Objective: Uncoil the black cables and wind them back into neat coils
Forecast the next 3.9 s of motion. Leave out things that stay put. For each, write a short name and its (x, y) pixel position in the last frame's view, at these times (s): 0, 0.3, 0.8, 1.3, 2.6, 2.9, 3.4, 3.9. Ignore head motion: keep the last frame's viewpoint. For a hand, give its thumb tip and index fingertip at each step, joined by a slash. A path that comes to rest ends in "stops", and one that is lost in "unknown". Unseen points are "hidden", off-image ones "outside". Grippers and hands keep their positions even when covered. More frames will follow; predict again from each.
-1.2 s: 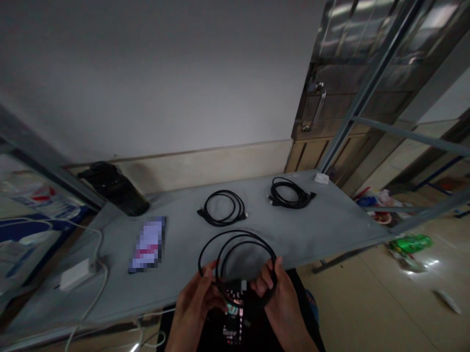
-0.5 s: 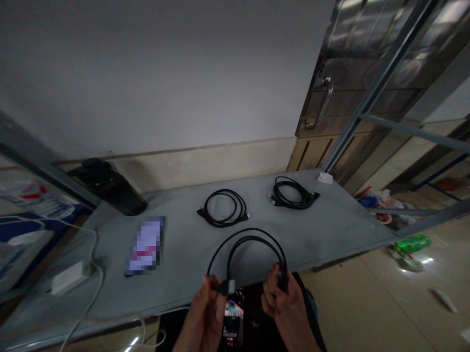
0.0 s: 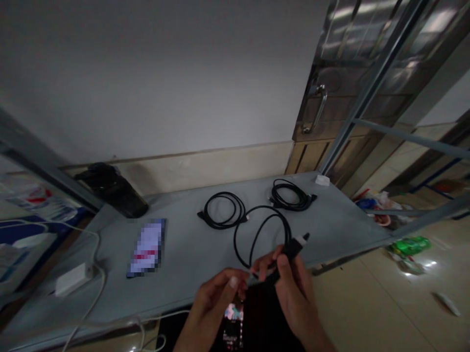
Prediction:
black cable: (264, 242) (261, 190) (220, 205) (220, 206) stops
black cable: (292, 195) (292, 195) (292, 195) (292, 195) (289, 192) (290, 194) (291, 191) (299, 136)
left hand: (238, 273)/(245, 279) (199, 222)/(208, 218) (208, 209)/(205, 199) (208, 211)/(207, 201) (202, 206)/(197, 201) (205, 207)/(201, 201) stops
right hand: (281, 255)/(274, 258) (232, 212)/(239, 212) (211, 231)/(216, 220) (216, 228)/(227, 218) (271, 199)/(277, 192) (279, 206)/(283, 204) (292, 197)/(295, 200) (303, 122)/(294, 134)

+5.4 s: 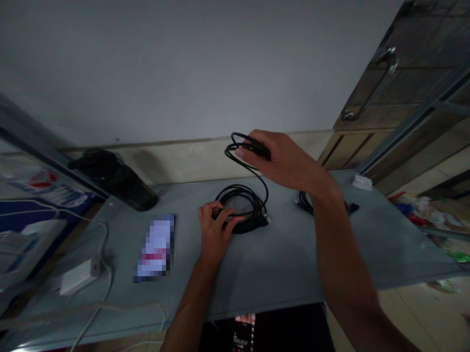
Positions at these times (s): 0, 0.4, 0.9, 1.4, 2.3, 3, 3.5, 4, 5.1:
black cable: (248, 158) (243, 208) (255, 199) (243, 191) (228, 186) (277, 168) (275, 163) (261, 171) (231, 187)
left hand: (240, 215)/(236, 213) (213, 210)/(217, 210) (242, 191)/(239, 181) (223, 183)/(222, 183) (199, 176)/(216, 185) (175, 184)/(193, 187) (178, 181)/(197, 186) (222, 177)/(227, 171) (215, 173)/(220, 185)
right hand: (234, 152)/(250, 159) (224, 208)/(244, 207) (240, 188)/(251, 196) (237, 182)/(248, 190) (253, 130)/(270, 143) outside/(465, 121) outside/(445, 117) (332, 64)/(301, 102) (213, 197)/(227, 182)

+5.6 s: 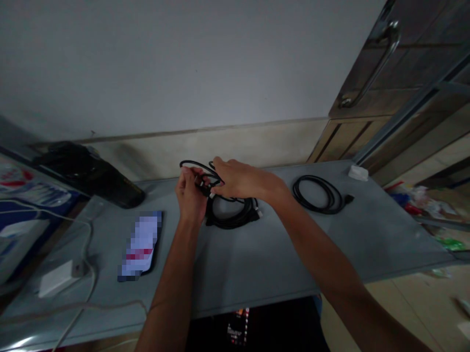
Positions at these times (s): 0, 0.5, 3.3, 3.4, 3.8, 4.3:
black cable: (206, 178) (210, 167) (205, 166) (204, 166) (202, 172) (200, 174)
left hand: (184, 164)/(198, 173) (191, 165)/(203, 161) (214, 173)/(218, 169) (210, 172)/(214, 169) unknown
right hand: (215, 191)/(215, 177) (204, 154)/(208, 140) (184, 184)/(206, 189) (184, 184)/(207, 189) (183, 158)/(218, 187) (187, 150)/(219, 184)

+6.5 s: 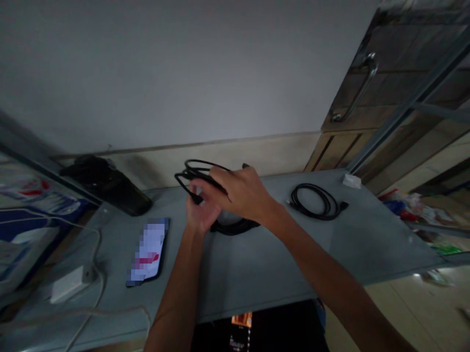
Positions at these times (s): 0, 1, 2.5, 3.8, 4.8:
black cable: (206, 179) (225, 230) (229, 220) (234, 212) (236, 216)
left hand: (196, 176)/(212, 176) (232, 208)/(232, 189) (230, 212)/(232, 198) (231, 199)/(225, 188) (232, 202)/(233, 193)
right hand: (198, 186)/(208, 186) (216, 267)/(228, 247) (220, 250)/(228, 245) (224, 241)/(230, 224) (243, 211)/(251, 199)

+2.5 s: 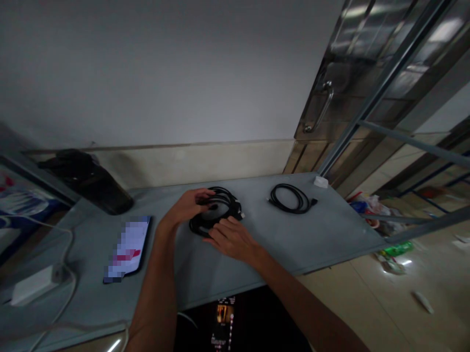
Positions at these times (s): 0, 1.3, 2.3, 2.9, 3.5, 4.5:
black cable: (290, 198) (290, 198) (290, 198) (290, 198) (291, 196) (195, 188)
left hand: (214, 208)/(216, 195) (215, 197)/(211, 188) (217, 200)/(217, 193) (200, 183)/(200, 186) (195, 179)/(197, 181) (183, 175)/(192, 186)
right hand: (203, 242)/(212, 238) (207, 236)/(214, 221) (227, 207)/(234, 197) (257, 194)/(261, 187) (275, 204)/(280, 205) (184, 182)/(191, 182)

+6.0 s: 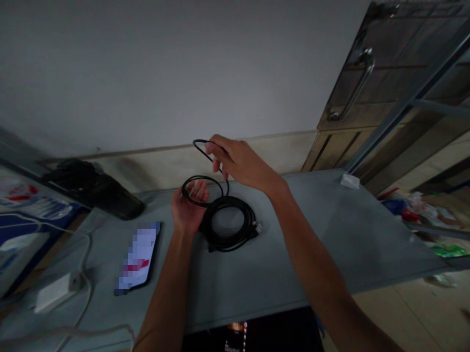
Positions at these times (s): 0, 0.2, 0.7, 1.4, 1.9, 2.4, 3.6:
black cable: (208, 178) (210, 174) (210, 174) (210, 179) (243, 156) (259, 148) (193, 189)
left hand: (184, 185)/(196, 186) (184, 186)/(190, 184) (185, 184)/(186, 183) (182, 185)/(184, 182) (177, 187)/(182, 179) (166, 189)/(171, 178) (177, 189)/(183, 184)
right hand: (207, 147)/(208, 158) (212, 131)/(215, 147) (216, 131)/(224, 149) (218, 131)/(228, 147) (406, 71)/(377, 76) outside (186, 179)/(186, 182)

